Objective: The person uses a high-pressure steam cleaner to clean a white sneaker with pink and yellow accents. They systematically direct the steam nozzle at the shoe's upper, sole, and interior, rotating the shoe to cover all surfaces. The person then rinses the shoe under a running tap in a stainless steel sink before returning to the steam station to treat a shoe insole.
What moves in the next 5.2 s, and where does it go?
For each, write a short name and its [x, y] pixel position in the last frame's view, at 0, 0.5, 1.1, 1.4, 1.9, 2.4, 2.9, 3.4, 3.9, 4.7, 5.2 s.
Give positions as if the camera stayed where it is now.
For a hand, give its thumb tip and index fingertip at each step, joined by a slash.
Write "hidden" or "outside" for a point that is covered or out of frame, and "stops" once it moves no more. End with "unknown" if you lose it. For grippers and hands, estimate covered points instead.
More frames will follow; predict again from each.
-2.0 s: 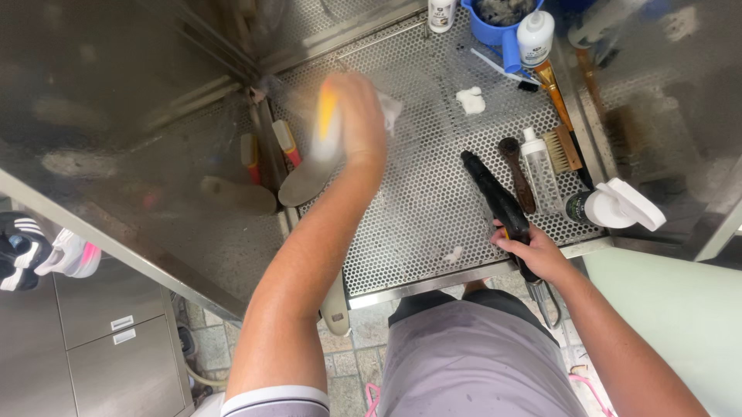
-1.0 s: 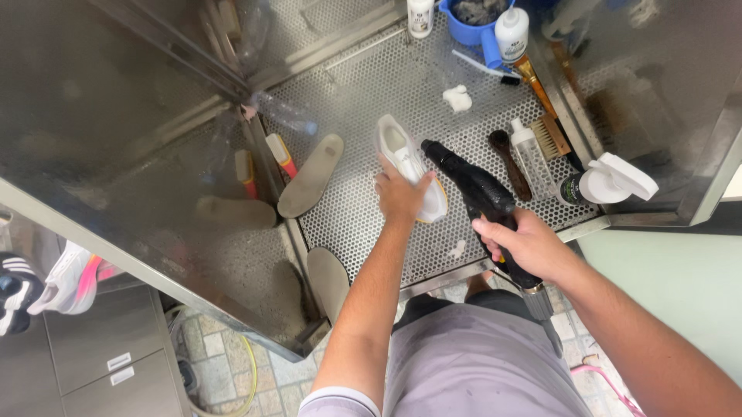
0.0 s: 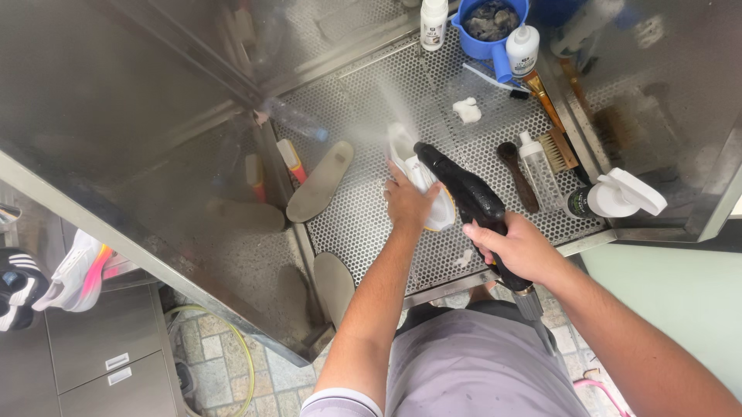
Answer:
white sneaker with pink and yellow sole: [419, 177] [420, 179] [374, 165] [371, 164] [373, 164] [368, 167] [362, 139] [367, 155] [381, 158] [374, 153] [373, 159]
black steam spray gun: [477, 203] [480, 199] [492, 206] [483, 210] [477, 206] [484, 207] [491, 229] [475, 231] [449, 232] [469, 201] [458, 198]
left hand: [441, 187]/[384, 162] [443, 189]/[385, 164] [384, 187]/[365, 137] [392, 191]/[363, 138] [392, 190]/[369, 137] [369, 181]/[373, 134] [368, 142]/[385, 119] [362, 151]/[390, 134] [408, 172]/[397, 127] [384, 143]/[354, 137] [381, 146]/[348, 141]
right hand: [467, 230]/[478, 242] [471, 229]/[479, 239] [487, 236]/[487, 239] [480, 237]/[484, 250] [474, 233]/[477, 242] [483, 236]/[481, 237] [493, 266]/[495, 262] [486, 273]/[489, 259] [458, 265]/[471, 255] [464, 227]/[468, 235] [451, 222]/[458, 231]

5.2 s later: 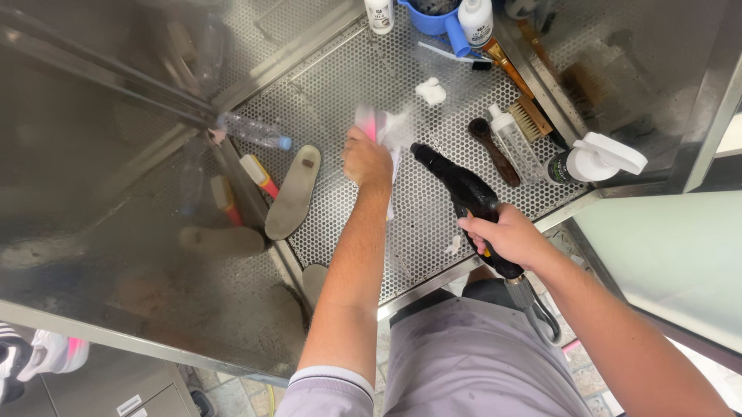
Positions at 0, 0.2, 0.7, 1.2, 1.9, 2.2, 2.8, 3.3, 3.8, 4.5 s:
white sneaker with pink and yellow sole: [377, 156] [378, 158] [379, 161] [379, 164] [385, 165] [386, 166] [374, 192] [378, 192] [382, 224] [369, 224]
black steam spray gun: [468, 197] [470, 195] [468, 196] [475, 190] [470, 197] [468, 197] [506, 205] [498, 212] [506, 212] [503, 216]
left hand: [384, 143]/[350, 139] [386, 143]/[351, 140] [385, 147]/[352, 144] [387, 150]/[353, 146] [391, 151]/[357, 147] [392, 152]/[359, 148] [368, 167]/[362, 167] [367, 164]/[365, 160] [403, 216]/[381, 187] [393, 169]/[396, 172]
right hand: [462, 222]/[471, 232] [466, 220]/[472, 231] [461, 222]/[466, 229] [467, 216]/[472, 224] [462, 219]/[469, 230] [459, 220]/[465, 230] [500, 237]/[500, 236] [492, 244]/[494, 246] [497, 243]/[500, 247] [498, 246]/[499, 246]

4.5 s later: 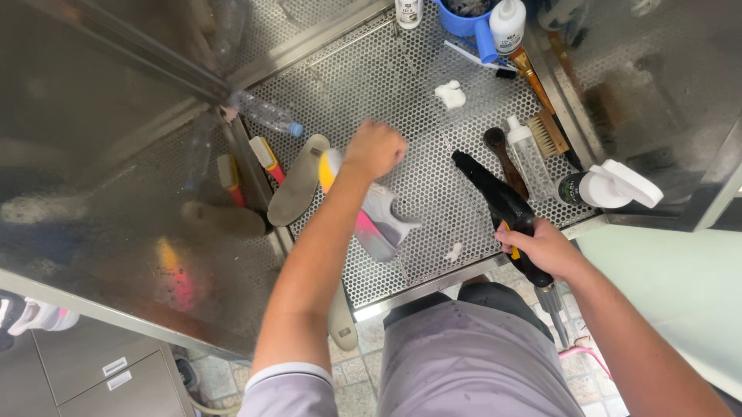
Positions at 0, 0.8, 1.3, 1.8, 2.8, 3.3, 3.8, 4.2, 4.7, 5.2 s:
white sneaker with pink and yellow sole: [369, 211] [369, 103] [365, 95] [360, 101] [357, 97] [358, 101] [365, 97] [364, 91] [364, 85] [358, 119]
black steam spray gun: [506, 206] [476, 210] [434, 196] [423, 190] [424, 184] [429, 195] [427, 195] [428, 184] [430, 185] [498, 179]
left hand: [395, 155]/[398, 158] [342, 120]/[338, 92] [328, 102]/[332, 79] [327, 109]/[329, 86] [323, 106]/[324, 81] [316, 110]/[321, 84] [327, 100]/[331, 76] [330, 97]/[331, 72] [334, 114]/[321, 72] [326, 129]/[323, 125]
right hand: [500, 237]/[500, 236] [490, 249]/[493, 245] [444, 231]/[453, 230] [438, 224]/[443, 224] [437, 218]/[445, 219] [434, 226]/[439, 227] [430, 225]/[435, 227] [430, 212]/[434, 216] [434, 217]/[437, 217] [495, 213]/[494, 208]

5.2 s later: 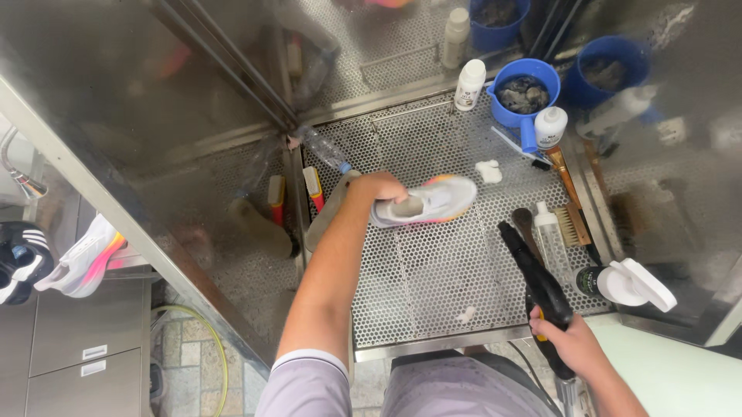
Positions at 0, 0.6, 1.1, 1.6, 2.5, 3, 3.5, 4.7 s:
white sneaker with pink and yellow sole: [424, 202] [440, 206] [429, 205] [429, 204] [431, 212] [443, 251] [448, 259] [410, 261]
black steam spray gun: [543, 290] [523, 270] [493, 254] [482, 245] [500, 236] [549, 287] [538, 291] [511, 289]
left hand: [397, 202]/[393, 198] [456, 221]/[407, 197] [459, 230]/[407, 197] [457, 232]/[409, 197] [447, 247]/[410, 199] [435, 287]/[413, 221] [435, 301]/[415, 237] [392, 250]/[437, 250]
right hand: [535, 321]/[533, 317] [516, 303]/[517, 307] [482, 278]/[488, 289] [471, 269]/[477, 283] [487, 263]/[488, 268] [536, 312]/[534, 310] [529, 322]/[533, 317] [501, 321]/[518, 309]

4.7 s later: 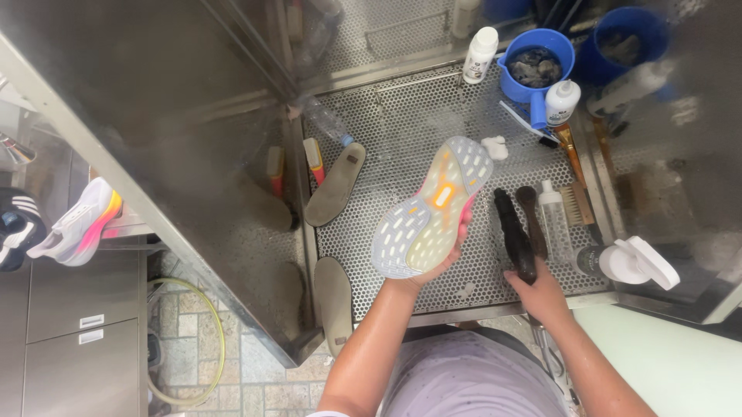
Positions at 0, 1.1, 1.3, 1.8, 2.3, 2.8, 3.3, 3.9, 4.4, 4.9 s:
white sneaker with pink and yellow sole: [434, 208] [373, 303] [353, 318] outside outside outside outside outside [12, 118] [37, 118]
white sneaker with pink and yellow sole: [80, 222] [80, 222] [80, 222] [80, 222] [80, 222] [80, 222] [80, 222] [80, 222] [80, 222] [6, 126]
black steam spray gun: [517, 243] [502, 280] [502, 280] [502, 280] hidden hidden hidden hidden hidden hidden
left hand: [414, 199]/[463, 196] [357, 275]/[378, 267] [325, 302]/[351, 302] outside outside outside outside outside outside outside
right hand: [508, 274]/[522, 263] [419, 347]/[413, 289] [396, 360]/[398, 311] outside outside outside outside outside [40, 118]/[4, 104] [63, 114]/[36, 100]

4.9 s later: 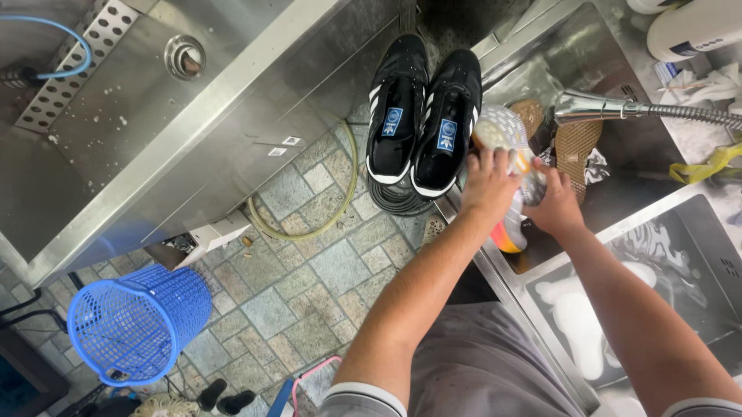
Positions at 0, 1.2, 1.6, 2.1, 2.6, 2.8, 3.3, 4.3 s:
white sneaker with pink and yellow sole: [508, 151] [495, 187] [490, 163] [479, 191] [475, 178] [476, 183] [479, 191] [489, 187]
white sneaker with pink and yellow sole: [504, 220] [342, 233] [336, 232] [338, 236] [345, 239] [350, 240] [353, 241] [454, 247]
left hand: [510, 190]/[511, 180] [324, 266]/[301, 271] [318, 264]/[302, 269] [319, 265]/[304, 268] [326, 270]/[309, 274] [328, 271]/[309, 275] [333, 269]/[315, 272] [408, 280]/[409, 266]
right hand: [527, 206]/[538, 160] [515, 235]/[527, 177] [497, 215]/[523, 162] [489, 223]/[490, 173] [477, 205]/[485, 166] [481, 211]/[481, 164] [476, 218]/[504, 168] [507, 286]/[526, 250]

